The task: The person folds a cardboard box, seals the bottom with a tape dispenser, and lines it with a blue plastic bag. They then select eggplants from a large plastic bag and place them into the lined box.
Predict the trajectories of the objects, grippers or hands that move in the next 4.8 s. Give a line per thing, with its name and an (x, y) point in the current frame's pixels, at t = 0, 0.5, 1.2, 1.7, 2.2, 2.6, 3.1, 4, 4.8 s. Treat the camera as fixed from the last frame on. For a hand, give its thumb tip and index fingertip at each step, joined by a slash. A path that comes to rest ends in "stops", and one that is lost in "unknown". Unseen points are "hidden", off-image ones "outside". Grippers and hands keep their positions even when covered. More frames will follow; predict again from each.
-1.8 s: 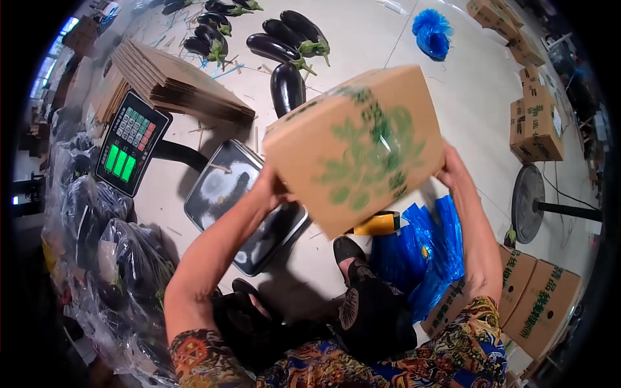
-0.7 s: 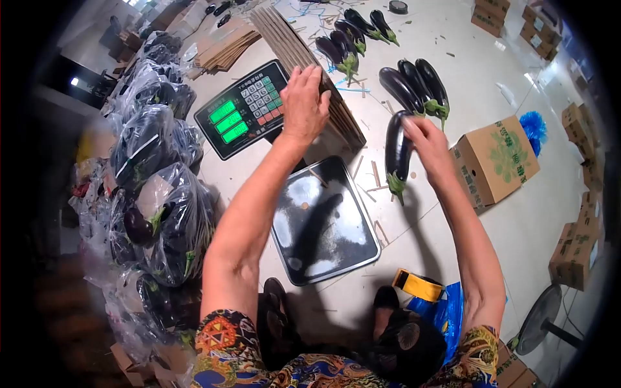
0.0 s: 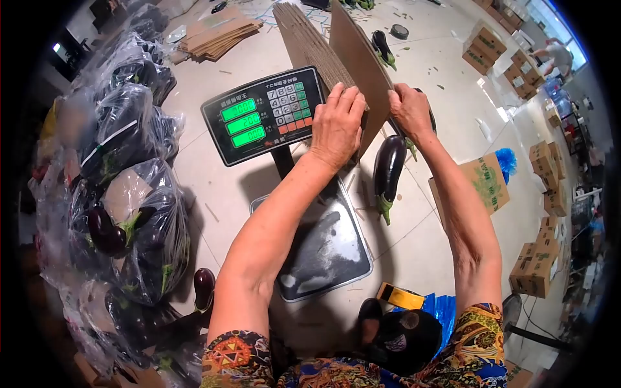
foldable cardboard box: (361, 73) (411, 201) (418, 346) (334, 379) (341, 379) (330, 341) (324, 343) (330, 314) (358, 336)
left hand: (355, 122)/(362, 96) (293, 215)/(298, 199) (248, 314)/(259, 245) (259, 309)/(236, 220) (235, 356)/(218, 349) (270, 349)/(242, 341) (274, 311)/(272, 315) (256, 288)/(244, 246) (277, 258)/(278, 240)
right hand: (392, 92)/(394, 92) (440, 234)/(445, 210) outside outside/(348, 363) (401, 299)/(412, 291) (323, 247)/(338, 237) (423, 343)/(414, 324) (398, 304)/(395, 308) (391, 333)/(396, 307)

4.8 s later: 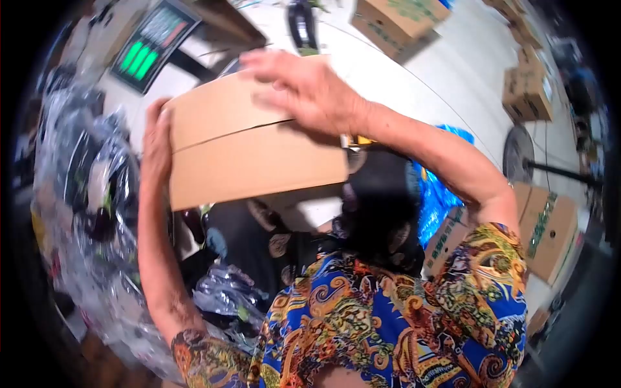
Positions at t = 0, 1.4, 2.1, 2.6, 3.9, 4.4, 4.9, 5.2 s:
foldable cardboard box: (254, 136) (232, 139) (182, 184) (182, 184) (246, 139) (266, 130) (234, 142) (246, 129)
yellow tape dispenser: (361, 141) (346, 47) (191, 110) (184, 121) (188, 128) (181, 128) (178, 132) (349, 92)
left hand: (165, 110)/(171, 103) (160, 117)/(168, 108) (112, 145)/(144, 122) (144, 140)/(159, 132) (198, 141)/(199, 143) (197, 109)/(215, 105) (176, 104)/(169, 92) (175, 109)/(173, 97)
right hand: (264, 101)/(252, 71) (350, 68)/(354, 33) (202, 137)/(206, 88) (205, 149)/(193, 103) (201, 145)/(196, 104) (194, 146)/(192, 102) (220, 128)/(208, 94) (374, 112)/(381, 76)

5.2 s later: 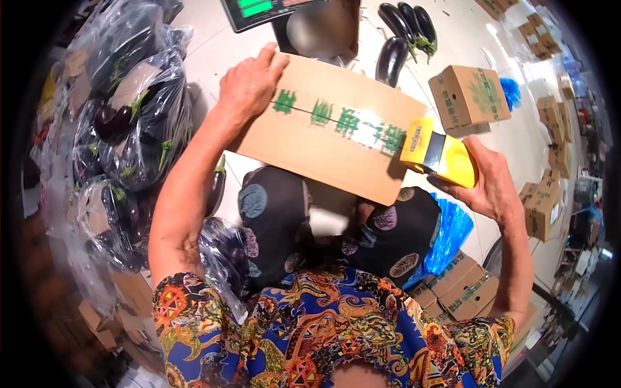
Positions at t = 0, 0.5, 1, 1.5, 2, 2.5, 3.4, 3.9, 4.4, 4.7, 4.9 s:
foldable cardboard box: (325, 126) (330, 129) (327, 128) (328, 126) (313, 124) (355, 145) (311, 157) (312, 147) (322, 157) (318, 163) (311, 162)
yellow tape dispenser: (437, 155) (424, 161) (420, 174) (404, 156) (421, 173) stops
left hand: (273, 67)/(275, 55) (281, 59)/(271, 46) (280, 60)/(272, 44) (283, 56)/(272, 44) (253, 51)/(252, 47) (229, 82)/(236, 85) (252, 134)/(263, 112) (249, 118)/(272, 121) (274, 128)/(287, 131) (267, 144)/(268, 140) (234, 129)/(230, 111)
right hand: (445, 179)/(462, 158) (422, 178)/(433, 154) (433, 193)/(440, 180) (408, 171)/(416, 158) (385, 118)/(369, 123) (400, 148)/(384, 113) (356, 121)/(362, 116) (369, 121)/(395, 103) (370, 138)/(395, 101) (366, 138)/(392, 100) (364, 133)/(388, 101)

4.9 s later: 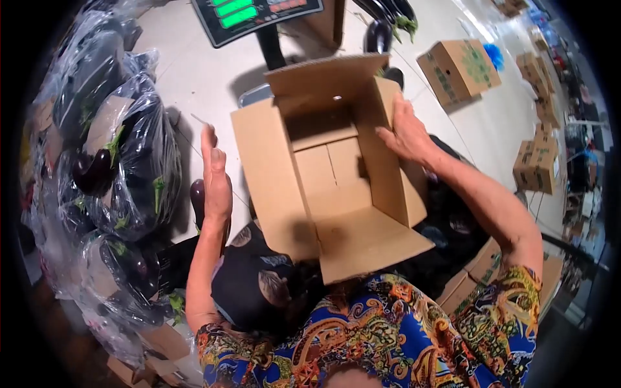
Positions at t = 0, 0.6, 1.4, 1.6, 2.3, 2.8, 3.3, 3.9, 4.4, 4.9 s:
foldable cardboard box: (330, 170) (358, 160) (345, 191) stops
blue plastic bag: hidden hidden (457, 236) (465, 234) (505, 234) (412, 199) (466, 239) (446, 257) (443, 237) (416, 213)
left hand: (238, 151)/(224, 130) (284, 140)/(266, 111) (340, 117)/(321, 95) (500, 242)/(492, 215) (552, 206)/(552, 174) (333, 144)/(337, 130) (465, 207)/(461, 198) (455, 226)/(456, 206) (448, 244)/(447, 215) (280, 238)/(303, 222)
right hand: (380, 128)/(399, 90) (400, 111)/(388, 115) (455, 239)/(458, 238) (474, 228)/(470, 225) (484, 262)/(480, 255) (462, 239)/(476, 224) (487, 259)/(472, 241) (496, 238)/(461, 207) (475, 209)/(445, 210) (507, 206)/(494, 193)

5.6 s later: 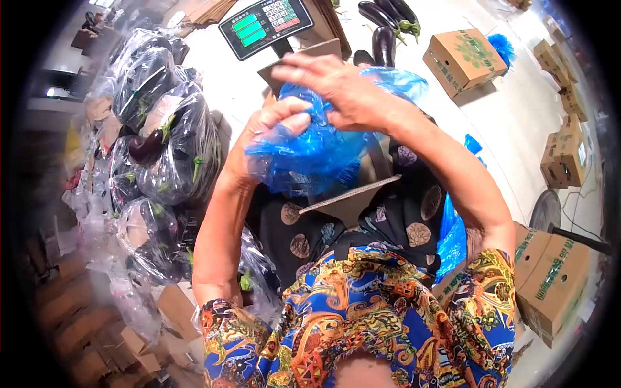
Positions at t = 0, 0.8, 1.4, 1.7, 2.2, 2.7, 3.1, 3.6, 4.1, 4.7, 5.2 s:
blue plastic bag: (320, 141) (306, 80) (304, 95) (313, 96) (315, 139) (314, 134) (316, 128) (268, 131) stops
large purple eggplant: hidden hidden hidden hidden hidden hidden hidden (190, 284) (206, 270) (155, 247) (278, 119)
left hand: (301, 117)/(308, 111) (222, 84)/(231, 90) (224, 139)/(219, 134) (293, 149)/(281, 93) (291, 227)/(295, 218) (286, 227)/(285, 219) (268, 165)/(256, 134) (279, 173)/(269, 155) (219, 270)/(199, 269) (162, 249)/(157, 237) (260, 148)/(242, 108)
right hand: (327, 106)/(295, 77) (382, 28)/(378, 28) (370, 104)/(367, 83) (357, 118)/(348, 112) (398, 201)/(400, 192) (375, 206)/(370, 202) (369, 209)/(367, 204) (318, 211)/(311, 183) (344, 182)/(342, 178) (295, 159)/(300, 162) (273, 81)/(274, 104)

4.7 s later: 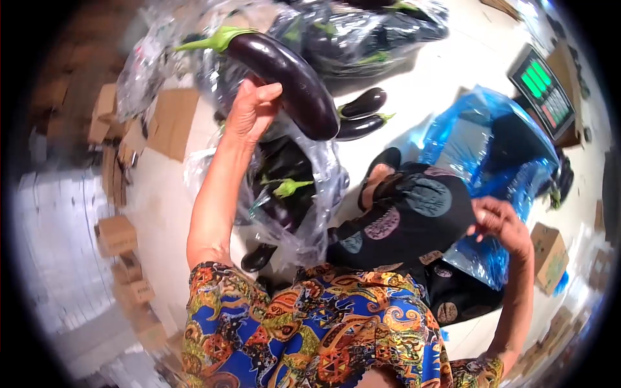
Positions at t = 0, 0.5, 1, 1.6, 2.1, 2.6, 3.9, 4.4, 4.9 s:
large purple eggplant: (283, 81) (530, 212) (468, 221) hidden hidden hidden hidden hidden hidden
large purple eggplant: hidden hidden hidden hidden (281, 167) (256, 154) (465, 190) (464, 201) hidden
left hand: (278, 86)/(283, 65) (509, 207)/(543, 185) (352, 95)/(350, 90) (361, 144)/(362, 124) (287, 181)/(271, 151) (234, 165)/(254, 145) (462, 211)/(465, 168) (416, 77)/(416, 69) (275, 219)/(245, 188)
right hand: (480, 212)/(469, 207) (550, 188)/(525, 179) (466, 183)/(476, 176) (456, 224)/(457, 215) (472, 207)/(471, 206) (487, 182)/(484, 182) (489, 208)/(500, 207) (504, 213)/(518, 200) (432, 192)/(421, 166)

